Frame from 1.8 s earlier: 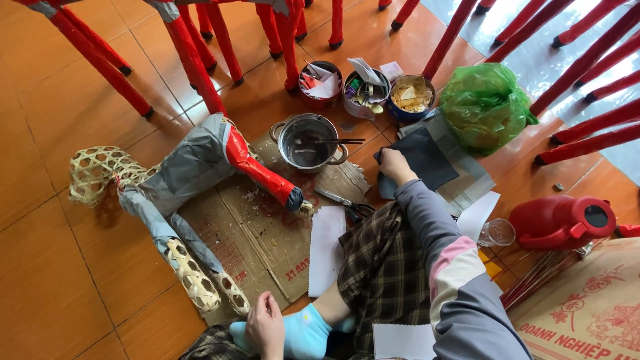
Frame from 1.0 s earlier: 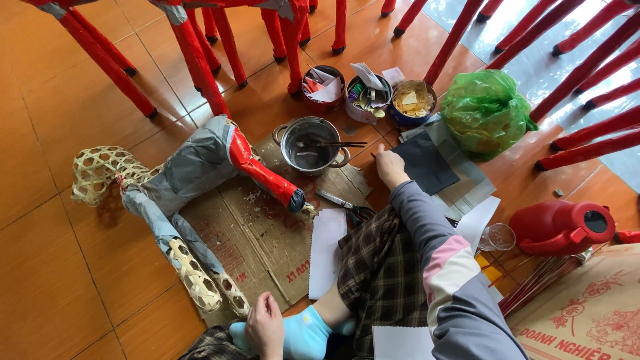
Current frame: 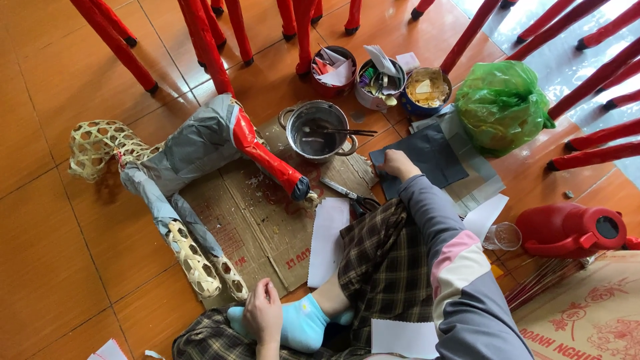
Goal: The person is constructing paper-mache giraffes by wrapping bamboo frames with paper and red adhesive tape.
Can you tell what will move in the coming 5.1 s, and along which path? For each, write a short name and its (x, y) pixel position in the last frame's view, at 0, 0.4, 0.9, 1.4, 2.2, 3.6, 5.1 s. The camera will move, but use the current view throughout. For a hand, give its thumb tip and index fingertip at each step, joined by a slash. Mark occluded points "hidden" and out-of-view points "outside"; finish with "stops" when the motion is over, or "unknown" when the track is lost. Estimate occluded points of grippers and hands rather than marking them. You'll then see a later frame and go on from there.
dark grey paper sheet: (422, 160) (422, 159) (423, 158) (423, 159) (422, 159) (306, 255) (271, 271)
left hand: (269, 286)/(270, 282) (269, 286)/(270, 281) (268, 285)/(270, 281) (268, 285)/(270, 281) (269, 285)/(270, 282) (298, 263)/(290, 240) (242, 281)/(250, 266)
right hand: (376, 168)/(387, 163) (372, 172)/(382, 160) (378, 168)/(384, 165) (379, 165)/(386, 168) (384, 164)/(392, 163) (308, 237)/(307, 240) (467, 176)/(478, 172)

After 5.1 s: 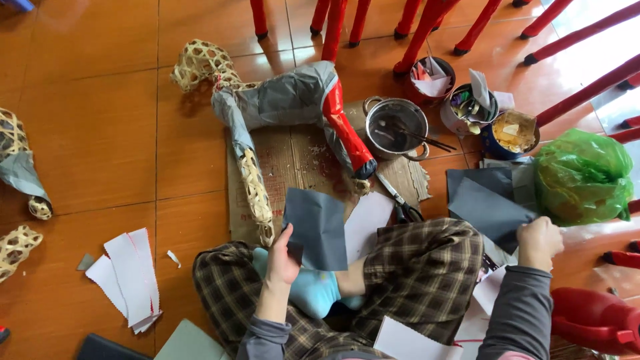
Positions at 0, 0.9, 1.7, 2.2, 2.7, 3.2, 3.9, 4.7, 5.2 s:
dark grey paper sheet: (316, 229) (264, 223) (240, 209) (257, 204) (264, 210) (273, 214) (257, 210) (248, 215) (251, 215)
dark grey paper sheet: (490, 212) (473, 185) stops
left hand: (291, 225)/(299, 217) (237, 220)/(254, 218) (252, 207)/(246, 205) (247, 181)/(253, 190) (255, 182)/(246, 180) (268, 188)/(255, 181) (258, 192)/(250, 181) (255, 186)/(260, 184) (252, 188)/(267, 192)
right hand: (526, 228)/(539, 228) (291, 206)/(290, 179) (248, 191)/(254, 186) (248, 184)/(251, 172) (247, 187)/(245, 177) (264, 248)/(275, 225) (252, 203)/(262, 199) (251, 206)/(243, 172) (470, 257)/(469, 254)

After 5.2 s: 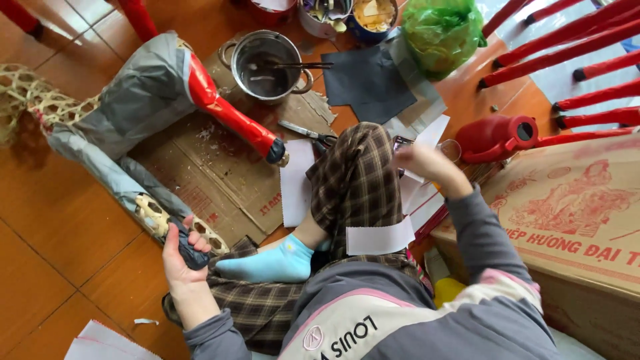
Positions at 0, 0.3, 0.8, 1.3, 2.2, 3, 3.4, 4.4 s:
bamboo animal frame partly wrapped in grey and red paper: (130, 108) (131, 102) (119, 108) (117, 109) (104, 130) (77, 155) (98, 134) (98, 133)
dark grey paper sheet: (190, 249) (192, 246) (187, 256) (179, 260) (175, 278) (157, 302) stops
long red paper strip with white backing: (380, 237) (362, 245) (293, 213) (338, 99) (270, 151) (244, 201) (244, 193) (238, 185)
left hand: (171, 225)/(189, 218) (173, 227)/(190, 221) (177, 229)/(190, 226) (170, 229)/(190, 226) (166, 234)/(182, 227) (173, 266)/(169, 270) (180, 260)/(166, 253) (194, 241)/(180, 243)
right hand: (393, 164)/(391, 159) (377, 252)/(377, 241) (294, 211)/(274, 204) (257, 65)/(260, 67) (214, 196)/(162, 176) (192, 257)/(157, 258) (209, 228)/(213, 227) (188, 230)/(186, 222)

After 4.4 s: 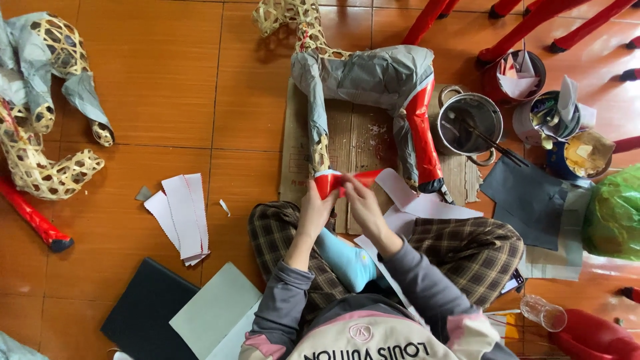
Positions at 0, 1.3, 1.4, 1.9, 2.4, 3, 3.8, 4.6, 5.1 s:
bamboo animal frame partly wrapped in grey and red paper: (360, 78) (364, 73) (362, 74) (360, 78) (359, 80) (364, 75) (364, 71) (372, 92) (375, 91)
long red paper strip with white backing: (370, 179) (362, 82) (382, 110) (351, 144) (359, 161) (331, 170) (334, 163) (289, 132) (352, 146)
left hand: (335, 189)/(318, 181) (394, 140)/(400, 92) (367, 146)/(360, 115) (338, 175)/(315, 158) (333, 181)/(314, 163) (344, 180)/(315, 156) (337, 179)/(336, 207) (311, 144)/(293, 134) (366, 178)/(335, 163)
right hand: (346, 180)/(342, 173) (336, 172)/(342, 171) (344, 169)/(342, 176) (342, 167)/(342, 171) (351, 172)/(347, 170) (326, 145)/(321, 159) (322, 145)/(326, 155) (327, 190)/(345, 156) (352, 167)/(349, 169)

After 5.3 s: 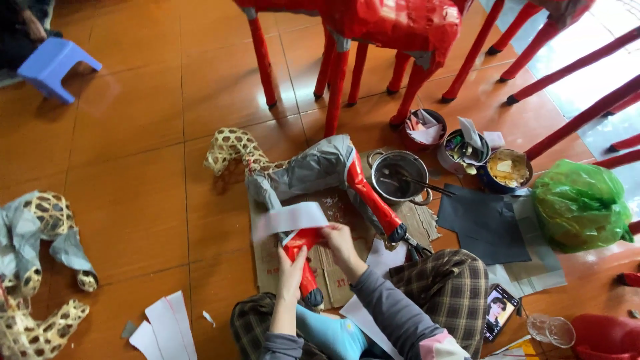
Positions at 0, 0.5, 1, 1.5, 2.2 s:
long red paper strip with white backing: (303, 222) (329, 254) (334, 247) stops
right hand: (321, 233)/(317, 231) (429, 183)/(459, 160) (459, 169)/(482, 161) (461, 166)/(468, 162) (462, 166)/(455, 159)

